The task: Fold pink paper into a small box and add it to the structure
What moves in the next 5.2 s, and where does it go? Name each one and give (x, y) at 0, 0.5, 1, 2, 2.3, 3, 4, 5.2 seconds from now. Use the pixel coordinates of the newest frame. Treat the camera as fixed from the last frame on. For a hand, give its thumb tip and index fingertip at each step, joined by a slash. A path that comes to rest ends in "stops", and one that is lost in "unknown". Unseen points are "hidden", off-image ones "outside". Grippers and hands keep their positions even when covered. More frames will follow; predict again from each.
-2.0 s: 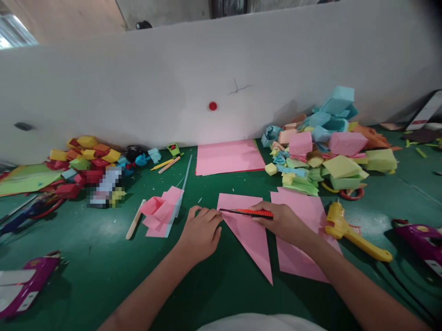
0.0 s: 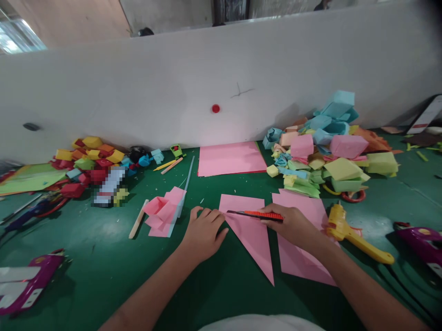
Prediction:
orange utility knife: (259, 215) (261, 214) (262, 215) (265, 215) (267, 215) (272, 216) (280, 217) (292, 217)
right hand: (264, 218)/(258, 215) (266, 219)/(260, 215) (269, 219)/(263, 216) (271, 219)/(266, 217) (271, 218)/(266, 215) (278, 221)/(272, 216) (287, 221)/(280, 216) (298, 220)/(290, 215)

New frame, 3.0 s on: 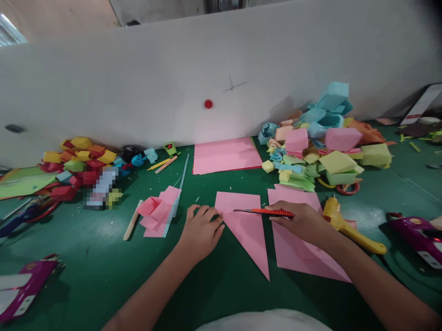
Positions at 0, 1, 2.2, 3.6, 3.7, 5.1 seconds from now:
orange utility knife: (267, 212) (275, 213) (287, 212) (306, 214) (307, 214) hidden
pink paper folded into a triangle: (248, 229) (248, 228) (248, 228) (248, 228) (248, 228) (241, 219)
right hand: (273, 217)/(267, 212) (281, 217)/(275, 212) (293, 215)/(285, 210) (310, 218)/(302, 213) (313, 219)/(304, 214) unknown

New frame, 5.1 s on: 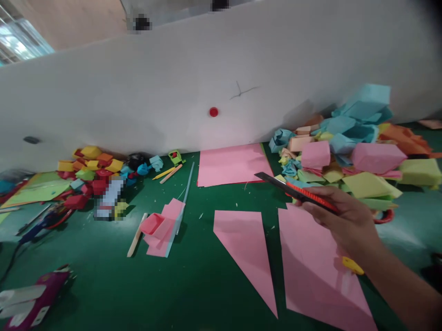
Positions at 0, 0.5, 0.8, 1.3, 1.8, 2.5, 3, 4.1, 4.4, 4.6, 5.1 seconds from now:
orange utility knife: hidden (296, 223) (289, 227) (278, 233) (283, 213) (274, 222) stops
pink paper folded into a triangle: (249, 254) (249, 254) (249, 254) (249, 254) (257, 261) (242, 287) (236, 288) (237, 297) (235, 298) (235, 299) (236, 307)

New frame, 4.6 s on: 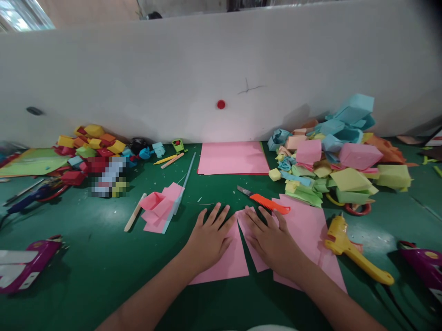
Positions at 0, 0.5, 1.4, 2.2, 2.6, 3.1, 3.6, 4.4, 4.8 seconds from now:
pink paper folded into a triangle: (228, 257) (228, 261) (225, 276) (225, 276) (225, 276) (225, 276) (225, 276) (225, 276) (217, 262)
pink paper offcut strip: (258, 253) (258, 247) (270, 248) (159, 231) (163, 234) (163, 234) (166, 220) (163, 207) (147, 222)
small pink paper box: (153, 204) (153, 204) (153, 204) (153, 204) (141, 208) (158, 224) (157, 221) (155, 200) (152, 200)
left hand: (230, 235)/(238, 216) (231, 235)/(236, 218) (261, 265)/(258, 248) (144, 232)/(134, 227) (146, 212)/(147, 212) (165, 237)/(163, 223) (162, 228)/(156, 216) (160, 205)/(144, 190) (176, 214)/(174, 201)
right hand: (251, 233)/(241, 213) (253, 228)/(242, 218) (276, 235)/(262, 215) (268, 234)/(259, 216) (258, 245)/(246, 230) (259, 242)/(247, 231) (258, 238)/(247, 229) (255, 237)/(244, 231) (246, 271)/(229, 250)

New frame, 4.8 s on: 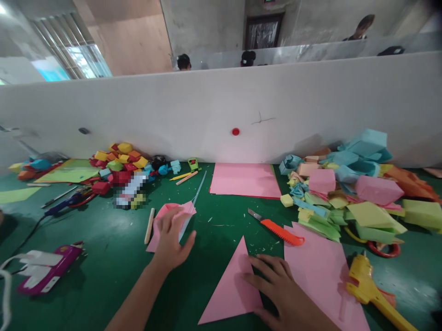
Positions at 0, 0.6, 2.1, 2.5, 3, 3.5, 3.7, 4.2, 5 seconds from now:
pink paper folded into a triangle: (235, 289) (245, 266) (245, 280) (249, 286) (260, 250) (252, 254) (254, 254) (252, 275) (252, 264)
left hand: (190, 232)/(190, 218) (232, 278)/(242, 255) (230, 265)/(231, 259) (229, 259)/(232, 252) (242, 268)/(249, 250) (246, 273)/(255, 262) (243, 271)/(249, 257) (228, 271)/(246, 265) (233, 267)/(247, 265)
right hand: (258, 305)/(240, 278) (259, 283)/(248, 269) (261, 295)/(247, 275) (266, 277)/(255, 267) (263, 256)/(263, 245) (250, 265)/(257, 236) (250, 266)/(259, 236) (273, 270)/(271, 230) (270, 258)/(262, 258)

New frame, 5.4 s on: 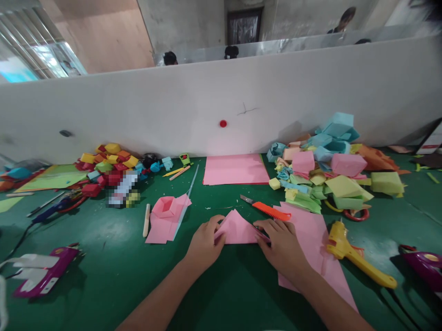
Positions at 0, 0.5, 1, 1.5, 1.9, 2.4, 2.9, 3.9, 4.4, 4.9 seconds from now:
pink paper folded into a triangle: (236, 229) (233, 228) (229, 228) stops
left hand: (221, 233)/(225, 220) (228, 241)/(230, 235) (223, 244)/(229, 232) (225, 241)/(233, 231) (223, 241)/(232, 230) (222, 241)/(232, 231) (223, 241)/(232, 231) (227, 257)/(231, 235) (206, 269)/(215, 246) (220, 254)/(224, 239)
right hand: (260, 233)/(253, 229) (243, 248)/(233, 234) (233, 244)/(226, 225) (231, 245)/(227, 222) (229, 242)/(227, 220) (228, 243)/(227, 222) (228, 242)/(227, 221) (229, 243)/(228, 220) stops

